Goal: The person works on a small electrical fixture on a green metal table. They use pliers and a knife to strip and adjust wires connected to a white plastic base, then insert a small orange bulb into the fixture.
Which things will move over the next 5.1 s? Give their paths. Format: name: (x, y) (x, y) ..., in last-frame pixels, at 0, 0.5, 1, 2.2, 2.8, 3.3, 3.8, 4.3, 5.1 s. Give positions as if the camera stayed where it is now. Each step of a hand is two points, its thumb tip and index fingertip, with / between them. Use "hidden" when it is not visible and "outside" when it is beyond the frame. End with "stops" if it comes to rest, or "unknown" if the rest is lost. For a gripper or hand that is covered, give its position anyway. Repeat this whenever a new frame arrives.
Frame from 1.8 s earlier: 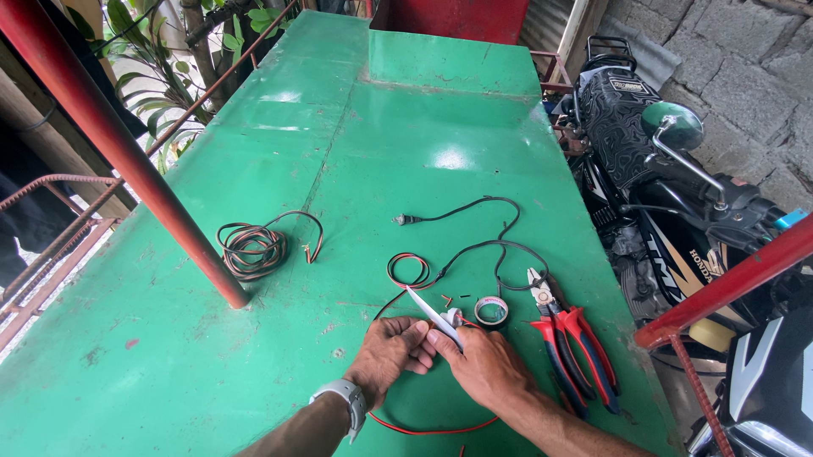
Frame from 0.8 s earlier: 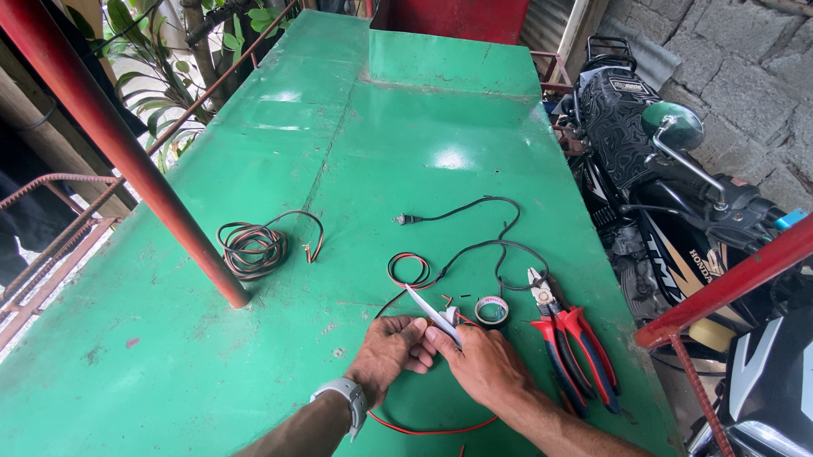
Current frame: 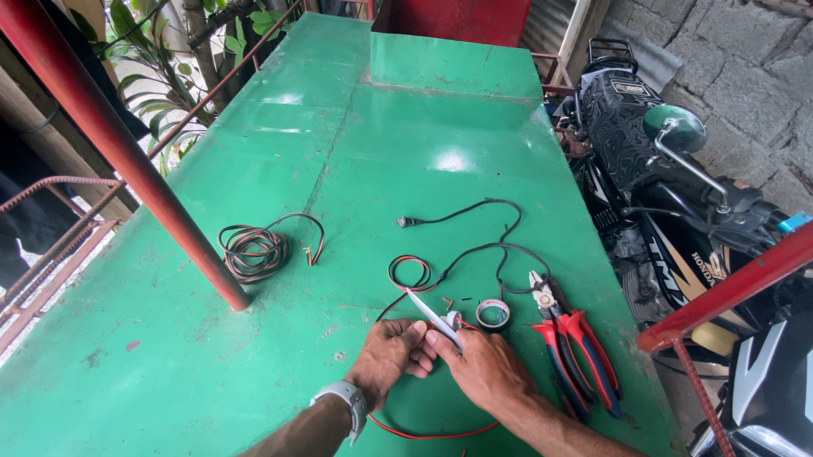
knife with gray handle: (450, 333) (450, 335) (451, 333) (458, 321) (480, 336) (481, 334) stops
right hand: (433, 335)/(448, 349) (431, 335)/(445, 351) (430, 334)/(444, 352) (454, 323)/(451, 330) (455, 332)/(449, 341) (453, 332)/(447, 338) (449, 336)/(453, 339) (452, 335)/(452, 340) (456, 336)/(450, 332)

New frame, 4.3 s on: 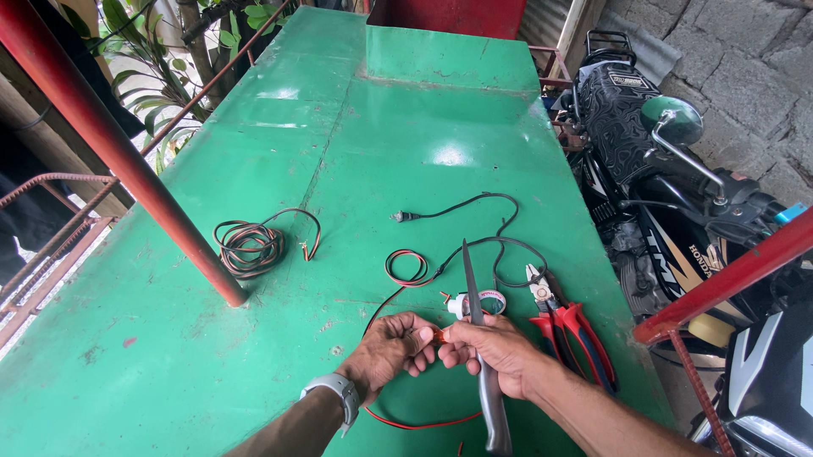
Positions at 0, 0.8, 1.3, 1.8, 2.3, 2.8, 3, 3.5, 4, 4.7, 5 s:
knife with gray handle: (480, 330) (483, 328) (482, 328) (481, 326) (483, 326) (479, 329) (473, 331) (464, 332) (453, 328) stops
right hand: (451, 333)/(451, 338) (455, 334)/(450, 330) (451, 332)/(445, 334) (451, 330)/(444, 331) (451, 331)/(443, 330) (454, 329)/(451, 334) (470, 319)/(456, 324) (453, 325)/(447, 332) (436, 332)/(448, 335) stops

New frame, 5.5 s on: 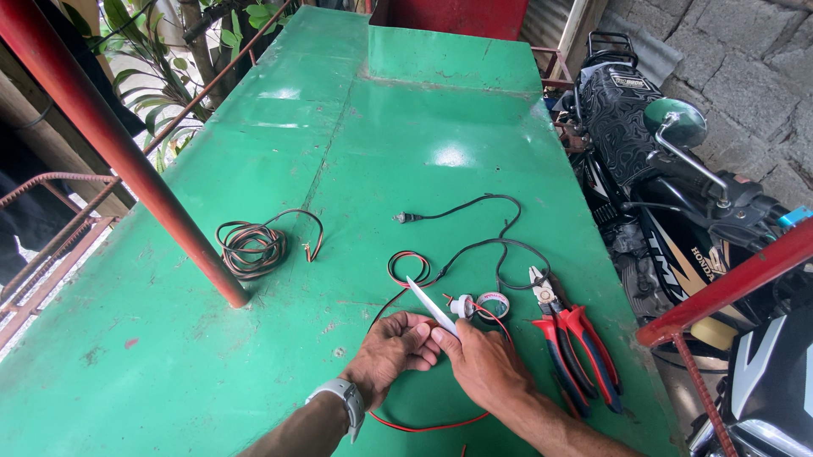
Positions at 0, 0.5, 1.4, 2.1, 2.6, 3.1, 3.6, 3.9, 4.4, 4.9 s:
knife with gray handle: (452, 329) (453, 329) (452, 330) (455, 320) (460, 322) (473, 307) (498, 308) (503, 309) (511, 310) (516, 309)
small orange bulb: (431, 324) (432, 324) hidden (432, 315) (429, 310) (435, 300) (446, 298) (458, 302) (464, 308) (470, 311)
left hand: (427, 324)/(435, 330) (427, 323)/(435, 331) (428, 322)/(434, 331) (421, 313)/(432, 322) (419, 307)/(431, 315) (419, 292)/(431, 310) (427, 290)/(442, 305) (435, 290)/(451, 314) (458, 294)/(469, 321) (465, 291)/(472, 310)
right hand: (437, 329)/(452, 342) (438, 329)/(455, 345) (438, 331)/(459, 348) (451, 321)/(452, 334) (452, 321)/(452, 322) (467, 290)/(457, 317) (475, 287)/(460, 289) (458, 308)/(465, 307) (472, 298)/(477, 307) (480, 292)/(478, 304)

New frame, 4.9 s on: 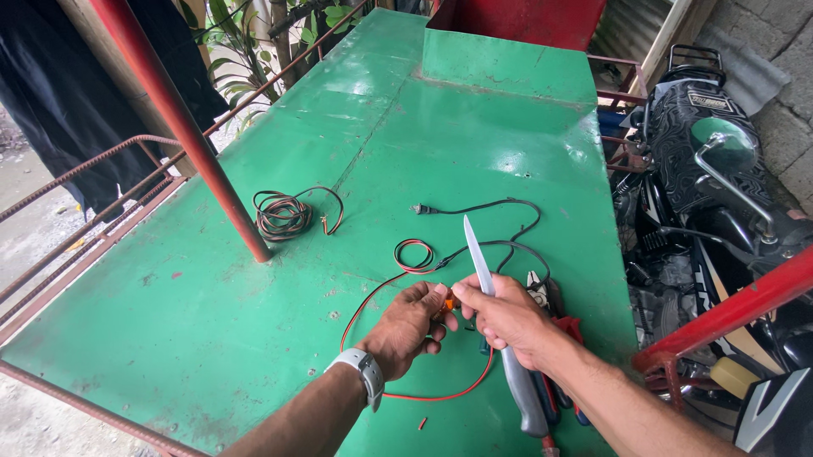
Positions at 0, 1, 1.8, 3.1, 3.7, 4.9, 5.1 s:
knife with gray handle: (493, 305) (493, 318) (453, 288) (449, 284) (448, 286) (447, 287) (450, 281)
small orange bulb: (448, 303) (443, 283) (442, 281) (440, 278) (438, 275) (432, 279) (433, 280)
left hand: (444, 283)/(450, 303) (429, 271)/(449, 284) (428, 272)/(447, 285) (434, 281)/(444, 287) stops
right hand: (458, 285)/(457, 298) (476, 272)/(459, 275) (458, 289)/(437, 275) (455, 290)/(436, 275) (454, 290)/(433, 276) (454, 291)/(433, 276) (451, 284)/(432, 280)

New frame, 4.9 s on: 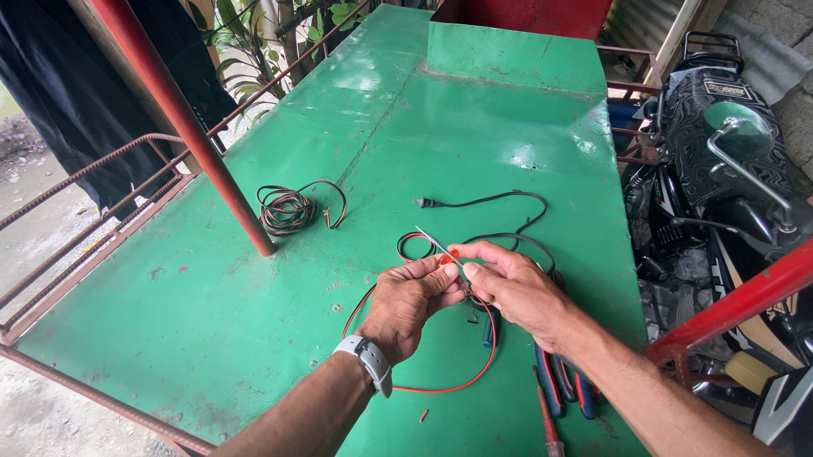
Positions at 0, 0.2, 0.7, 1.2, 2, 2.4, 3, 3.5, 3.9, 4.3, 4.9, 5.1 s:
knife with gray handle: (464, 267) (467, 261) (463, 267) (508, 298) (462, 269) (460, 269) (462, 263) (460, 266) (461, 266) (462, 266) (464, 264) (458, 269)
left hand: (449, 265)/(458, 261) (450, 265)/(459, 261) (447, 261)/(457, 261) (447, 254)/(465, 259) (442, 254)/(449, 271) (442, 254)/(448, 273) (441, 256)/(449, 270) (436, 249)/(443, 267) (440, 252)/(445, 272) (442, 254)/(446, 273) (437, 253)/(445, 272) (435, 251)/(445, 269)
right hand: (470, 271)/(451, 256) (467, 263)/(449, 259) (473, 273)/(455, 259) (485, 257)/(461, 250) (462, 270)/(444, 251) (464, 272)/(446, 257) (460, 262)/(440, 253) (465, 269)/(448, 255) stops

